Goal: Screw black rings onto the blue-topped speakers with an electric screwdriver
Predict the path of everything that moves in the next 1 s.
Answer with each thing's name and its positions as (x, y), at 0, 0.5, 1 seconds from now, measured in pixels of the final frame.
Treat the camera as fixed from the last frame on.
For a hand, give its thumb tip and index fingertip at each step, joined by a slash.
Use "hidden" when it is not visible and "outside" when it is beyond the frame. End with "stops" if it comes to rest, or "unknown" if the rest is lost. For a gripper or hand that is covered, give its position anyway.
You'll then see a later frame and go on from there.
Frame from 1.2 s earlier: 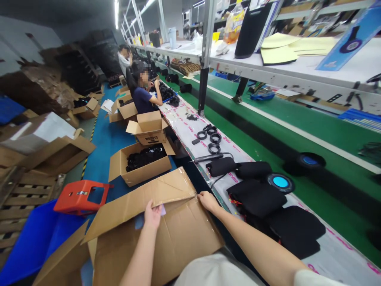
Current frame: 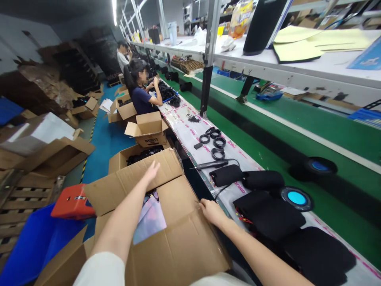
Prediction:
large taped cardboard box: (160, 226) (155, 240) (149, 242)
thin metal tool: (200, 208) (206, 212) (213, 216)
right hand: (197, 209)/(201, 209) (185, 218)/(188, 215) (210, 219)/(214, 219)

